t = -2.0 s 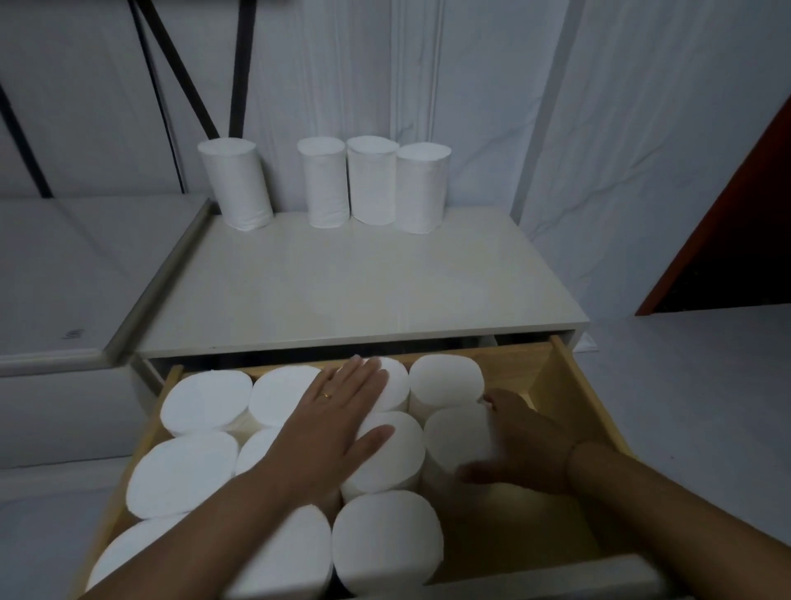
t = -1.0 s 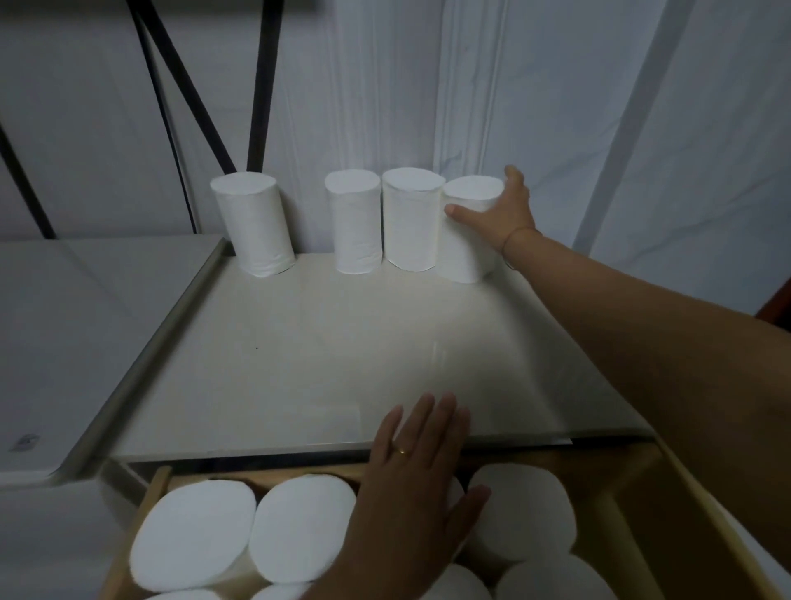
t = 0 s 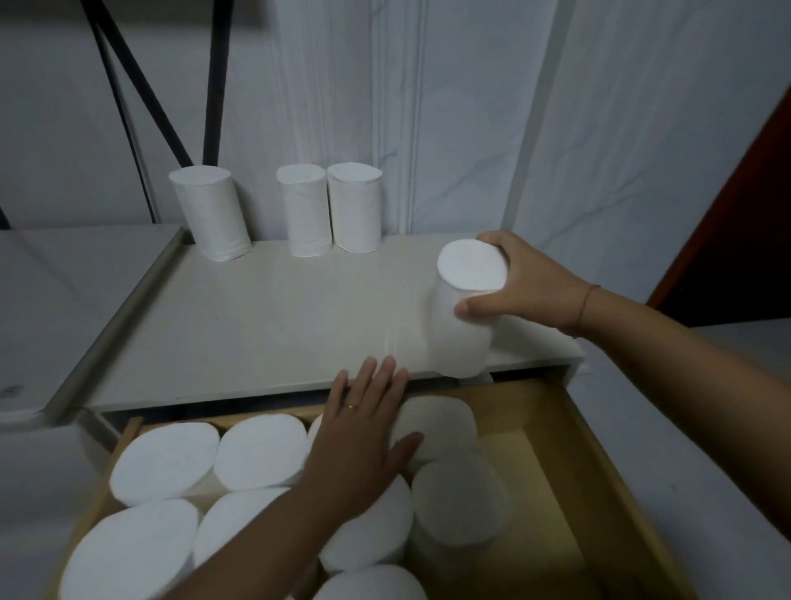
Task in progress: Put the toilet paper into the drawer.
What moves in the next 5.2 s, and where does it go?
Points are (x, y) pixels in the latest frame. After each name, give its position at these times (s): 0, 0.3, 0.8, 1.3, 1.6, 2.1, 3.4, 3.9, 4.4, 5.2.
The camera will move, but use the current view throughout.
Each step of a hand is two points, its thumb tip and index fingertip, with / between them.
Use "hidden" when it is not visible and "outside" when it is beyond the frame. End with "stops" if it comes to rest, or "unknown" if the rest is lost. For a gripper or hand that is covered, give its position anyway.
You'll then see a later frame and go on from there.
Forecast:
white toilet paper roll: (466, 307) (517, 357) (546, 460) (528, 481) (530, 481) (552, 538) outside (483, 574) stops
left hand: (419, 426)/(402, 369) (444, 483)/(432, 411) (448, 494)/(438, 421) (448, 495)/(437, 422) (447, 493)/(438, 424) (447, 495)/(437, 426) (445, 496)/(436, 426) (442, 486)/(431, 420) (367, 395)/(348, 345) (366, 393)/(351, 362)
right hand: (455, 302)/(471, 241) (510, 359)/(519, 277) (540, 483)/(533, 392) (535, 519)/(513, 420) (509, 459)/(492, 418) (540, 513)/(529, 479) (463, 578)/(457, 543) (480, 453)/(508, 452) (377, 270)/(401, 245) (340, 214)/(378, 198)

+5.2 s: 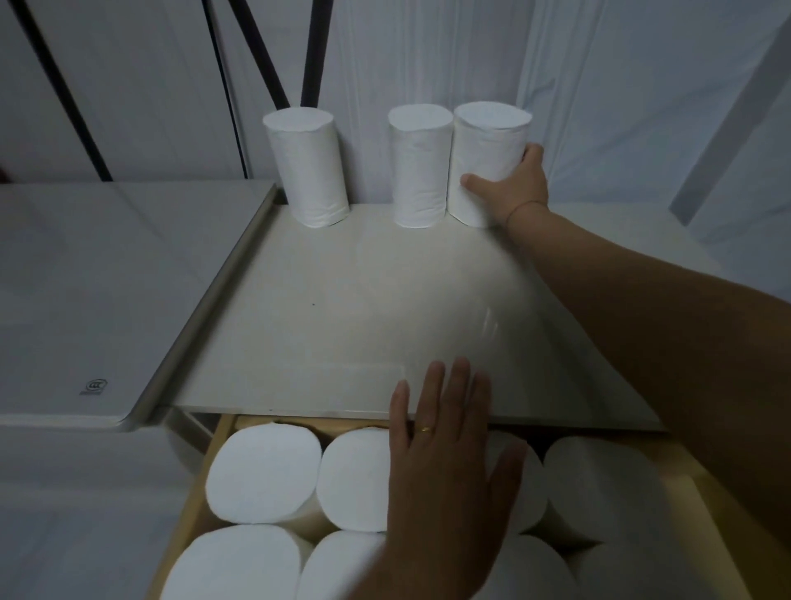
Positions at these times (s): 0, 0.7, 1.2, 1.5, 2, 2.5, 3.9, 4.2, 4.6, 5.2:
white toilet paper roll: (486, 163) (531, 254) (523, 303) (526, 305) (595, 352) (763, 436) (733, 560) (710, 529) (697, 506) (707, 519)
left hand: (512, 441)/(483, 384) (514, 440)/(482, 367) (521, 439)/(471, 359) (523, 439)/(471, 358) (568, 474)/(509, 367) (652, 587)/(611, 444) outside/(611, 491) outside/(612, 491) outside/(611, 491) (580, 515)/(533, 408)
right hand: (463, 174)/(513, 152) (494, 277)/(564, 237) (485, 342)/(555, 249) (543, 306)/(515, 187) (599, 381)/(578, 207) (743, 433)/outside outside/(688, 457) (699, 587)/(704, 457) (691, 567)/(712, 442) (660, 490)/(683, 386)

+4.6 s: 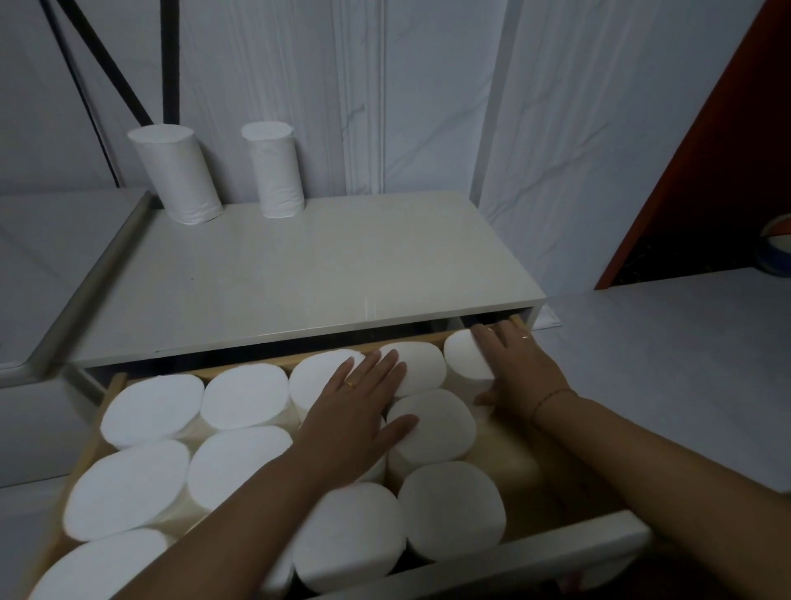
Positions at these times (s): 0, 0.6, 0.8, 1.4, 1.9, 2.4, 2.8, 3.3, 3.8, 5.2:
white toilet paper roll: (274, 169) (274, 169) (274, 169) (274, 169) (275, 167) (272, 169) (268, 168) (265, 172) (270, 180) (409, 341)
left hand: (412, 412)/(404, 356) (371, 360)/(347, 310) (348, 348)/(321, 302) (329, 330)/(300, 289) (332, 339)/(309, 317) (330, 333)/(304, 303) (329, 331)/(302, 301) (329, 331)/(302, 298) (327, 330)/(300, 298) (424, 386)/(375, 314)
right hand: (468, 402)/(473, 324) (414, 337)/(428, 281) (366, 272)/(387, 230) (269, 178)/(312, 154) (252, 171)/(293, 150) (245, 181)/(289, 154) (244, 168)/(291, 127) (245, 173)/(289, 140) (249, 186)/(289, 163) (404, 383)/(424, 302)

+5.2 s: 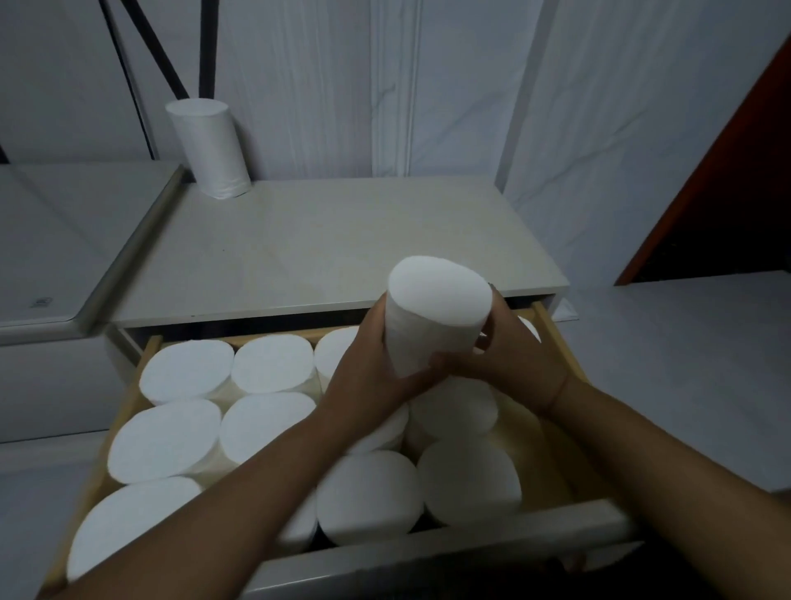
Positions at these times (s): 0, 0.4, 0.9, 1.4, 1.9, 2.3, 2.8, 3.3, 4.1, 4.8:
white toilet paper roll: (434, 319) (455, 328) (567, 354) (585, 377) (525, 405) (521, 404) (503, 403) stops
white toilet paper roll: (210, 148) (210, 148) (210, 148) (210, 148) (210, 148) (210, 148) (210, 148) (210, 148) (210, 146) (228, 170)
left hand: (448, 361)/(403, 290) (460, 374)/(426, 302) (456, 414)/(445, 348) (456, 412)/(446, 348) (455, 412)/(445, 349) (456, 412)/(446, 347) (423, 376)/(407, 316) (272, 294)/(243, 251) (251, 274)/(235, 250) (249, 276)/(234, 253)
right hand: (428, 357)/(451, 280) (454, 335)/(470, 258) (602, 371)/(581, 288) (624, 393)/(594, 308) (545, 427)/(529, 349) (537, 429)/(523, 354) (477, 384)/(470, 322) (285, 227)/(310, 192) (199, 160)/(245, 134) (217, 190)/(248, 159)

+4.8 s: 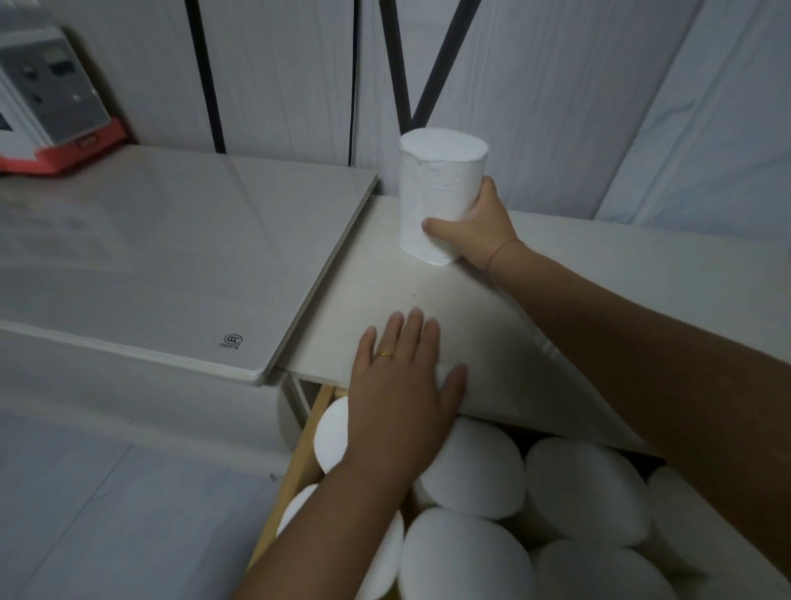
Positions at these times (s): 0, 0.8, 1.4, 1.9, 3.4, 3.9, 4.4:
white toilet paper roll: (440, 195) outside hidden hidden hidden hidden hidden
left hand: (462, 359)/(434, 309) outside/(687, 465) outside unknown
right hand: (423, 219)/(462, 183) outside/(745, 447) unknown

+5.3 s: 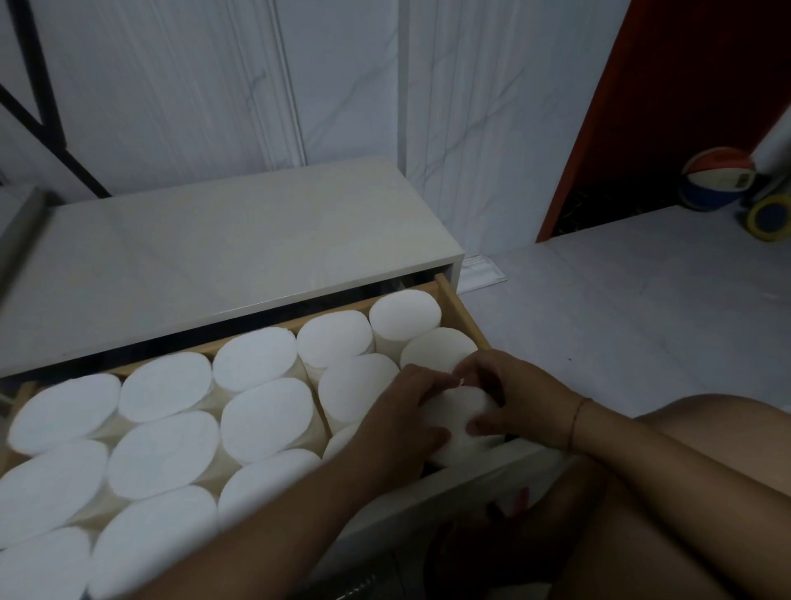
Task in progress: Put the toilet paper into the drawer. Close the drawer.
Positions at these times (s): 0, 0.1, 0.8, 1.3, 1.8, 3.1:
white toilet paper roll: (460, 421) (460, 421) (404, 422) (404, 422) (404, 422) hidden
wooden drawer with white front: (266, 428) (266, 428) (275, 437) (276, 411) (275, 374) (280, 336)
left hand: (452, 421)/(459, 375) (451, 424)/(457, 378) (332, 541)/(335, 455) (270, 501)/(264, 432) (257, 412)/(237, 363) (237, 334)/(227, 298)
right hand: (459, 422)/(451, 371) (458, 420)/(452, 371) (359, 507)/(375, 443) (337, 454)/(360, 397) (317, 388)/(334, 331) (297, 307)/(320, 277)

